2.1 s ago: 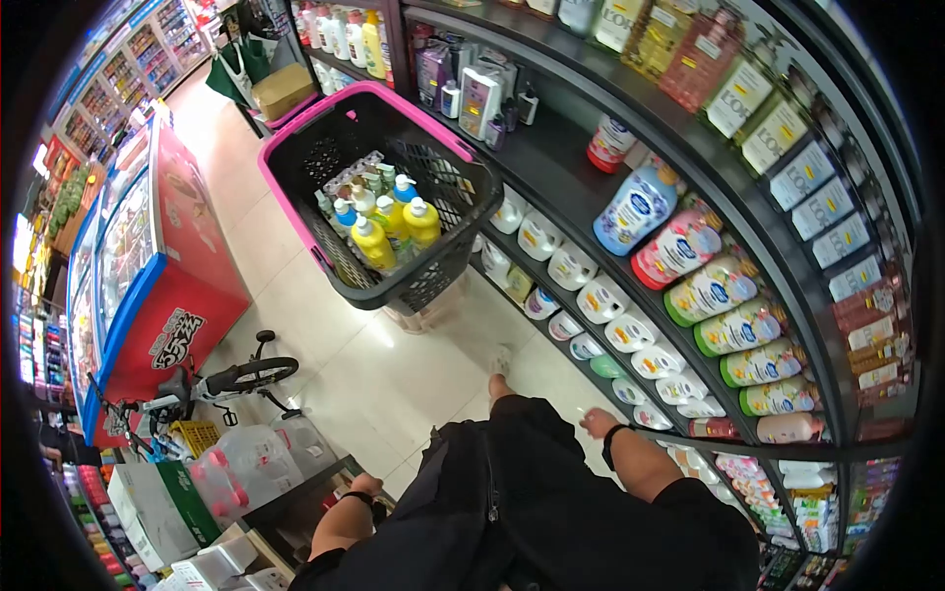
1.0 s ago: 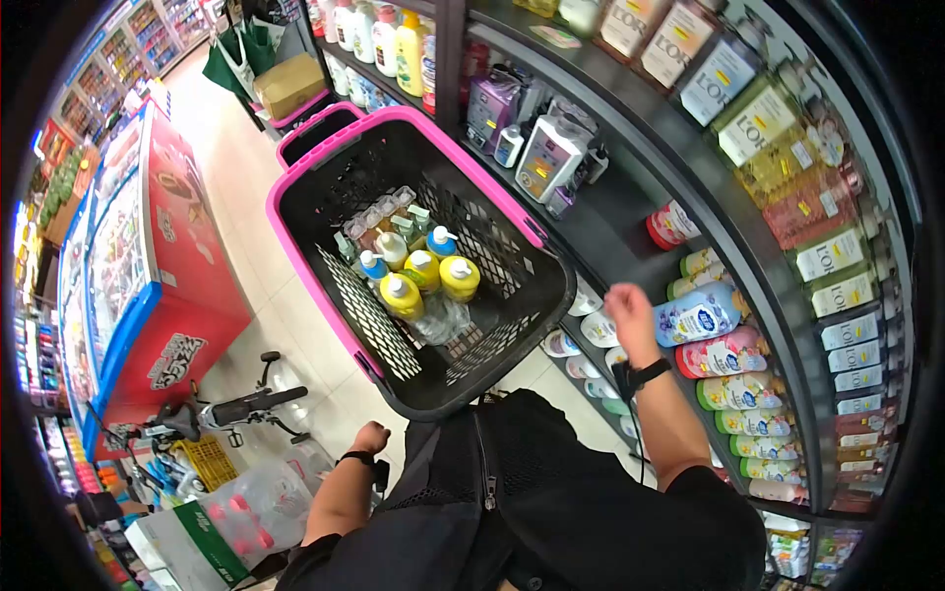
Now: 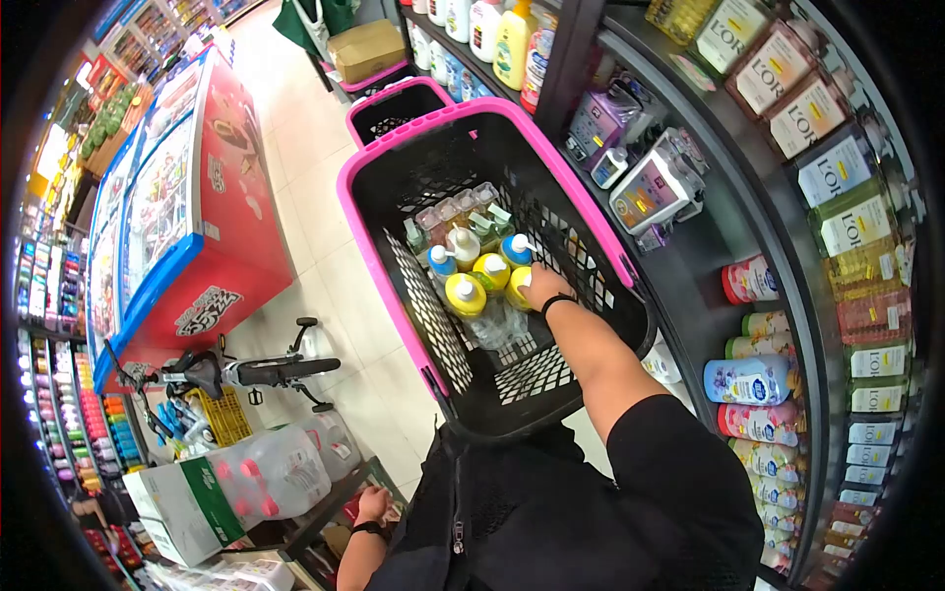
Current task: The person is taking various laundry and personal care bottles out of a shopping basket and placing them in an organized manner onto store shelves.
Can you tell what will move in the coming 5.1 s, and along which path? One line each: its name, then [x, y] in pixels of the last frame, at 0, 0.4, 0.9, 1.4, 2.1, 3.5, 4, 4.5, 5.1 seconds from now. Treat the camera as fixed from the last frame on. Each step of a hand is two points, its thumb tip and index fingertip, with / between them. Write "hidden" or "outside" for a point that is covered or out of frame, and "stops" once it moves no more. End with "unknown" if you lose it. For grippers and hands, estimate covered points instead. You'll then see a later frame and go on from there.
yellow pump bottle with handle: [520, 288] [523, 288] [522, 290] [527, 296] [649, 484] hidden hidden hidden hidden
left hand: [385, 488]/[385, 489] [385, 466]/[385, 465] [399, 509]/[400, 509] [353, 383]/[353, 375] [620, 558]/[669, 473] unknown
right hand: [523, 290]/[536, 274] [532, 305]/[545, 282] [521, 308]/[527, 294] [515, 280]/[518, 278] [754, 488]/[729, 480] unknown

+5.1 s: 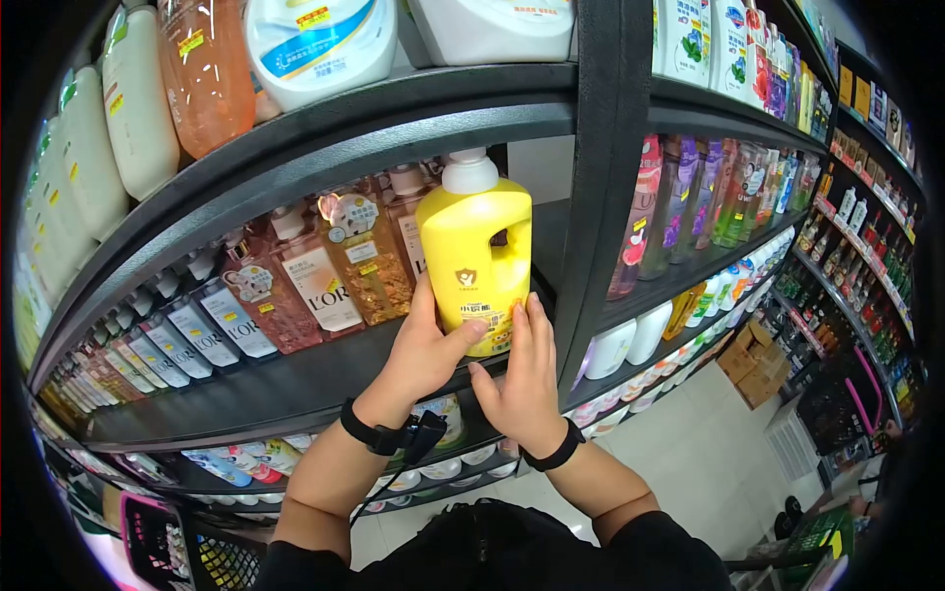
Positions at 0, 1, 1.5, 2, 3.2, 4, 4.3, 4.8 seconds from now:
yellow pump bottle with handle: [208, 575] [208, 575] [208, 575] [208, 575] [213, 571] [226, 573] [173, 542] [137, 534]
left hand: [484, 322]/[456, 268] [502, 339]/[457, 273] [355, 549]/[346, 526] outside [201, 568]/[202, 567] [200, 572]/[202, 568] [150, 551]/[149, 544] [106, 529]/[97, 514]
right hand: [479, 367]/[521, 306] [485, 416]/[490, 391] [557, 555]/[563, 546] [397, 558]/[400, 550] [384, 551]/[384, 548] [275, 547]/[279, 540] [152, 534]/[144, 522] [125, 534]/[119, 523]

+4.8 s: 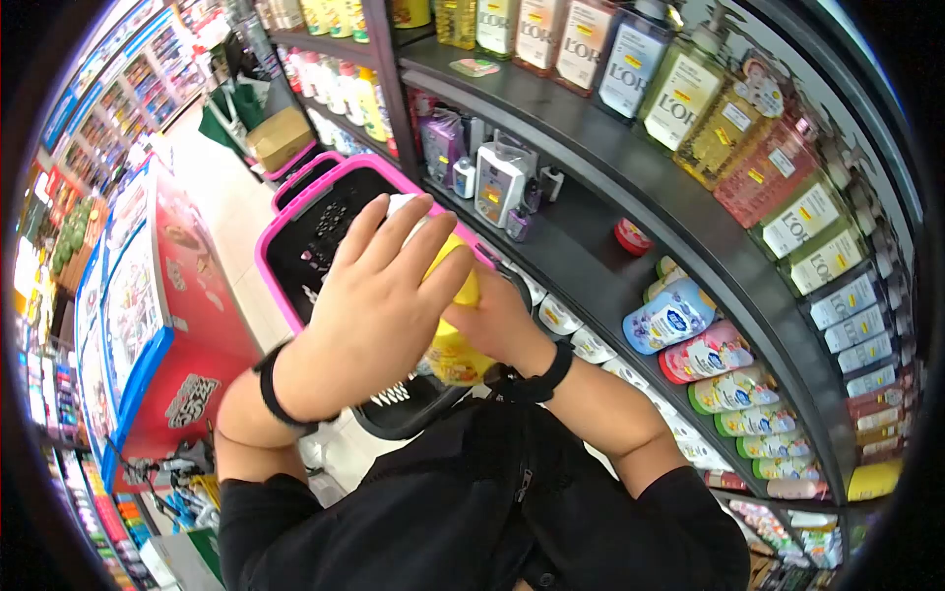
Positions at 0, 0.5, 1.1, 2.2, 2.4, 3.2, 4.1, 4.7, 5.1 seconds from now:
yellow pump bottle with handle: [453, 307] [667, 343] [841, 481] [880, 448] [881, 449] [881, 454] stops
left hand: [427, 295]/[449, 253] [589, 405]/[624, 330] [800, 511]/[824, 454] [856, 469]/[874, 438] [857, 470]/[874, 439] [859, 477]/[875, 447] [696, 479]/[707, 459] [450, 299]/[446, 282] [404, 307]/[397, 284]
right hand: [444, 308]/[438, 268] [661, 364]/[667, 323] [842, 482]/[848, 453] [888, 452]/[891, 437] [883, 462]/[887, 449] [839, 485]/[858, 487] [775, 494]/[793, 492] [614, 517]/[621, 513] [619, 515]/[631, 509]

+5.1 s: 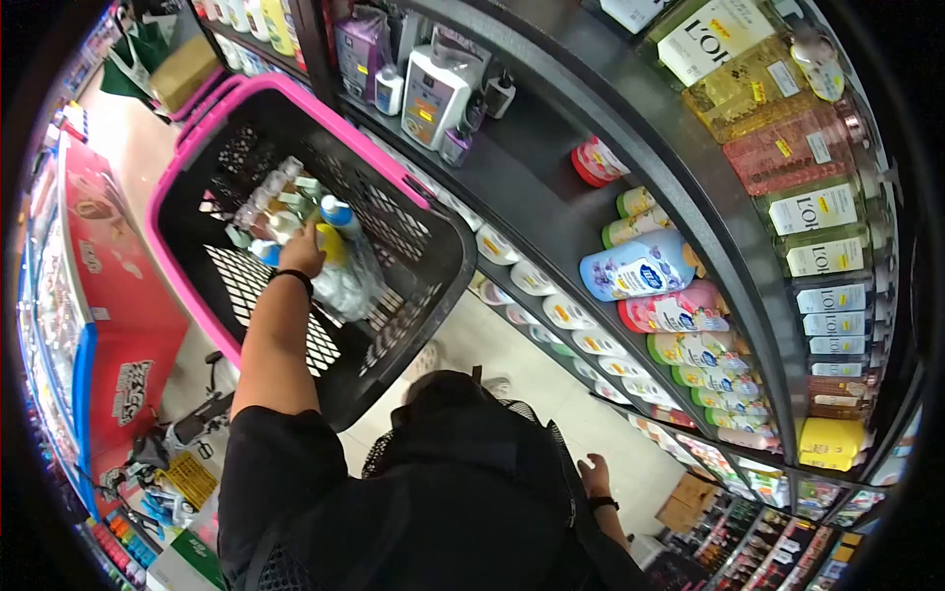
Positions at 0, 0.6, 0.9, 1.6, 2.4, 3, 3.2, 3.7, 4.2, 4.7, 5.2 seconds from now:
yellow cartoon pump bottle with green tag: [329, 247] [327, 276] [325, 305] [682, 485] [806, 497] [840, 445] [842, 430] stops
left hand: [321, 251]/[311, 224] [323, 267]/[314, 253] [309, 296]/[295, 272] [728, 511]/[760, 482] [850, 492]/[855, 467] [819, 467]/[844, 410] [814, 453]/[840, 410] [812, 441]/[839, 402] [812, 442]/[835, 402] [811, 441]/[835, 403] [802, 449]/[831, 413]
right hand: [577, 463]/[588, 455] [566, 444]/[569, 440] [540, 365]/[549, 346] [579, 502]/[668, 385] [784, 527]/[823, 460] [833, 469]/[855, 424] [837, 452]/[855, 414] [821, 443]/[837, 433] [800, 443]/[816, 445] stops

